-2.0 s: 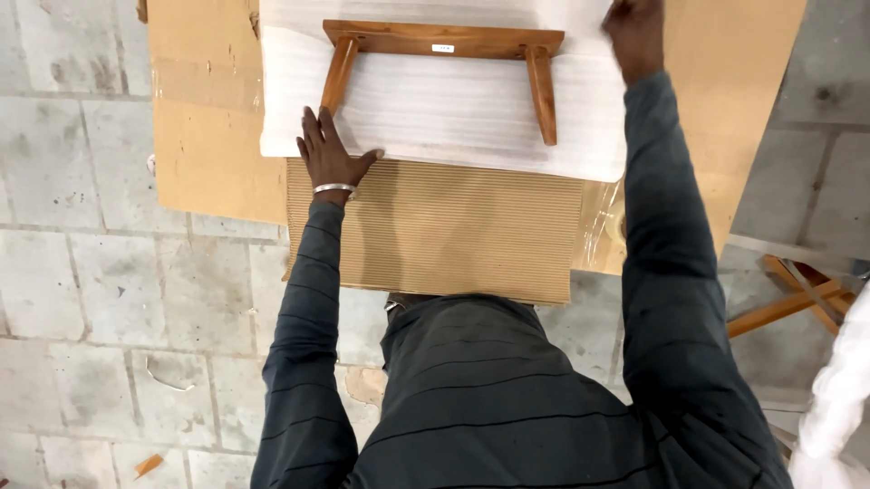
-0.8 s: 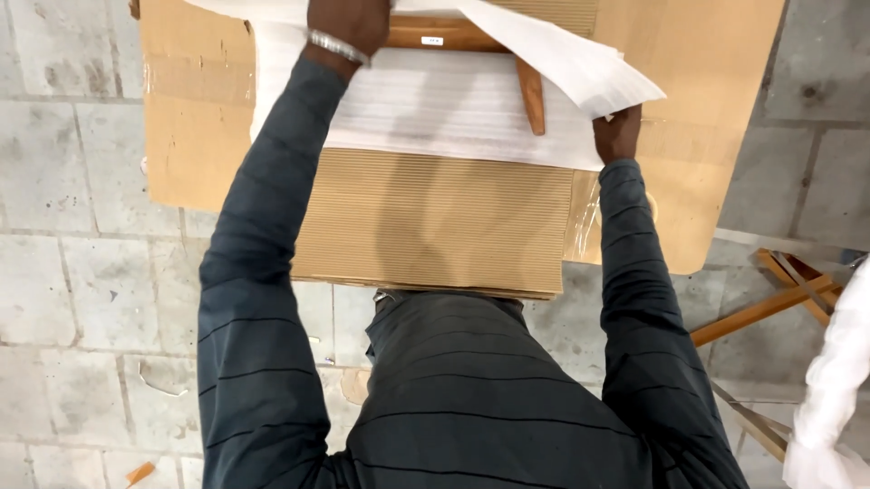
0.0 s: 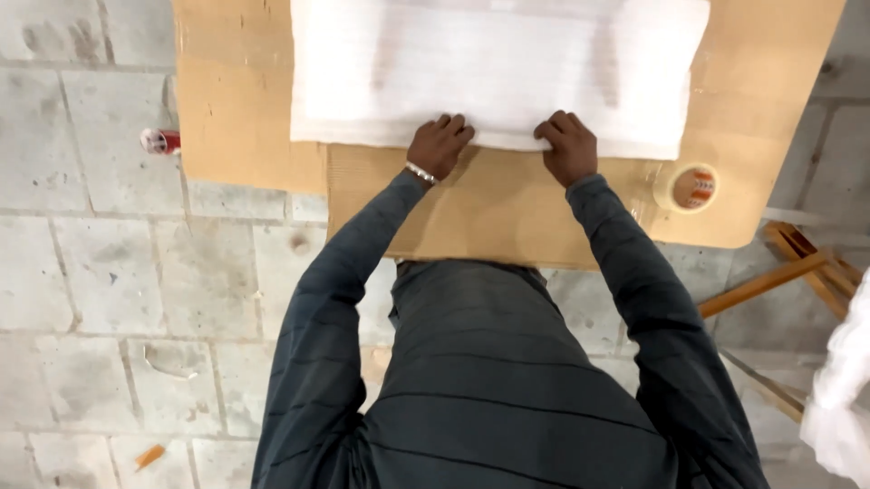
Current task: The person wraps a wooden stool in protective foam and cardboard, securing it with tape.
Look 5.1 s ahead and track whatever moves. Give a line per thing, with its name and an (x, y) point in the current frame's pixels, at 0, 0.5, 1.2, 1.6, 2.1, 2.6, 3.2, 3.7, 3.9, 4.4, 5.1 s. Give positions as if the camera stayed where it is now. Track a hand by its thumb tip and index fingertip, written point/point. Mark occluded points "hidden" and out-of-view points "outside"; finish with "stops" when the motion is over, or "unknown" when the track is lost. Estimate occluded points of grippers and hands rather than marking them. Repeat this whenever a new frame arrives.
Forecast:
white foam sheet: (496, 71) (491, 52) (487, 46) (486, 49) (492, 48) (485, 47) (461, 38) (480, 29) (473, 24) (492, 19) (516, 15)
roll of clear tape: (688, 187) (688, 187) (688, 187) (708, 141) (480, 67) (467, 63) (473, 23) stops
left hand: (457, 137)/(465, 131) (470, 120)/(469, 103) (462, 103)/(457, 105) (461, 106)/(457, 107) (459, 109)/(460, 107) (458, 112)/(461, 112) (371, 69)/(355, 46) (384, 65)/(364, 39) (385, 70)/(359, 47) (379, 64)/(371, 67) (393, 34)/(381, 35)
right hand: (551, 140)/(538, 134) (504, 101)/(511, 79) (625, 121)/(658, 91) (662, 155)/(694, 142) (481, 111)/(479, 90) (454, 104)/(460, 67) (395, 78)/(368, 50) (375, 2)/outside (370, 19)/(377, 22) (372, 6)/(374, 7) (384, 9)/(387, 11)

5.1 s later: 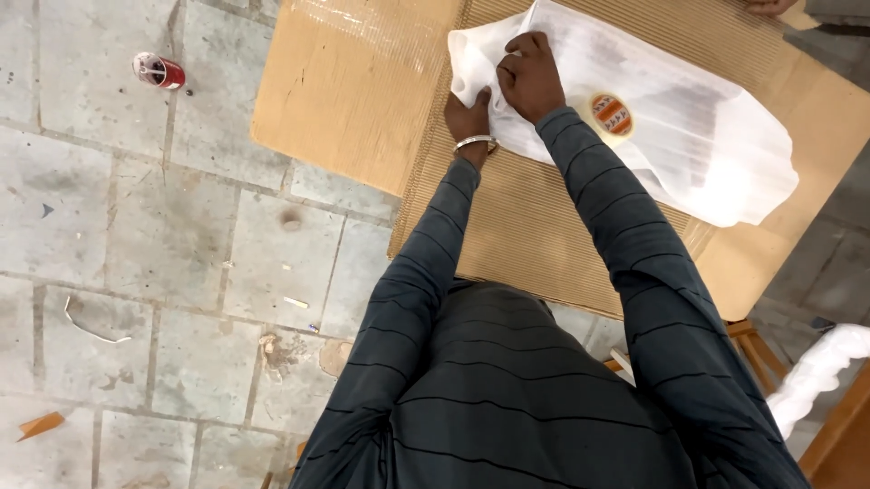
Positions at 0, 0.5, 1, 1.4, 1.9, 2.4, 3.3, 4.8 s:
white foam sheet: (621, 111) (636, 119) (638, 122) (639, 126) (649, 126) (649, 126) (649, 126) (544, 114)
roll of clear tape: (609, 117) (609, 117) (595, 105) (525, 73) (533, 71) (568, 82) (587, 91) (643, 179)
left hand: (489, 85)/(471, 79) (503, 118)/(523, 75) (528, 127)/(522, 86) (528, 140)/(523, 133) (496, 50)/(502, 47) (477, 49)/(478, 56) (536, 87)/(517, 40) (636, 88)/(626, 49)
right hand: (502, 68)/(503, 69) (548, 87)/(547, 64) (583, 136)/(600, 106) (518, 70)/(518, 37) (519, 69)/(525, 40) (530, 75)/(559, 40) (545, 94)/(564, 70) (597, 197)/(624, 165)

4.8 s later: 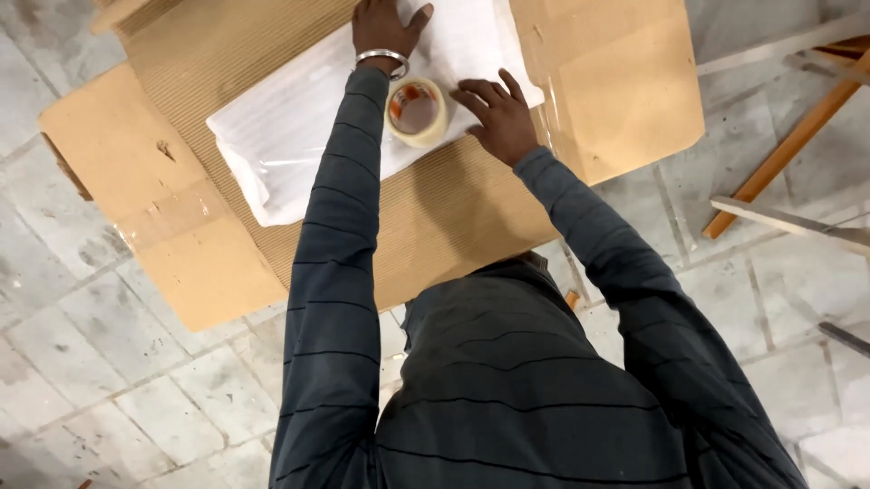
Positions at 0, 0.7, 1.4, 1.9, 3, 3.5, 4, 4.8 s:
white foam sheet: (374, 109) (362, 101) (358, 106) (351, 115) (336, 115) (329, 114) (333, 117) (315, 106)
left hand: (432, 13)/outside (449, 85)/outside (444, 79)/(440, 78) (443, 77)/(453, 42) (445, 87)/(434, 81) (444, 90)/(436, 66) (449, 92)/(434, 86) (427, 86)/(424, 75)
right hand: (468, 133)/(454, 94) (470, 80)/(475, 40) (492, 106)/(532, 86) (454, 76)/(451, 78) (457, 73)/(445, 62) (470, 46)/(474, 43) (465, 45)/(467, 45) (418, 68)/(418, 55)

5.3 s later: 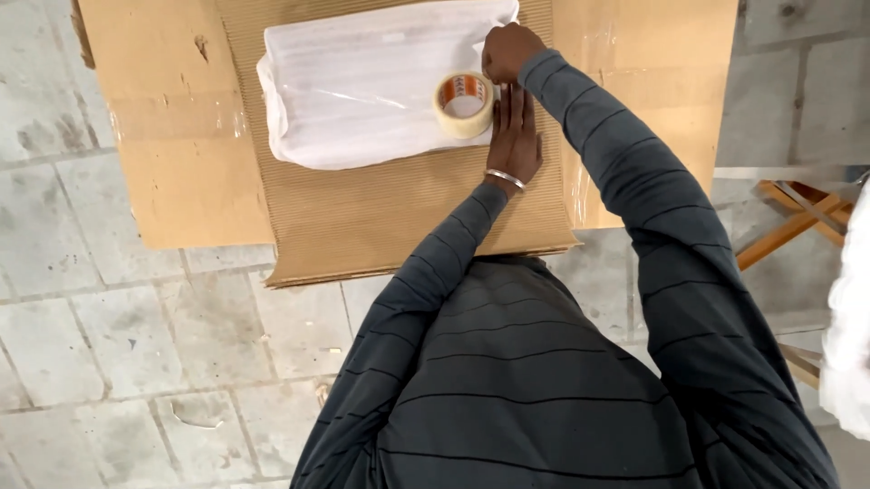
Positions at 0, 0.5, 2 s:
white foam sheet: (387, 84) (384, 89) (403, 95)
roll of clear tape: (464, 103) (453, 95) (563, 70)
left hand: (540, 133)/(523, 89) (530, 128)/(517, 110) (505, 102)/(499, 122)
right hand: (490, 71)/(490, 68) (461, 120)/(431, 85) (544, 81)/(542, 69)

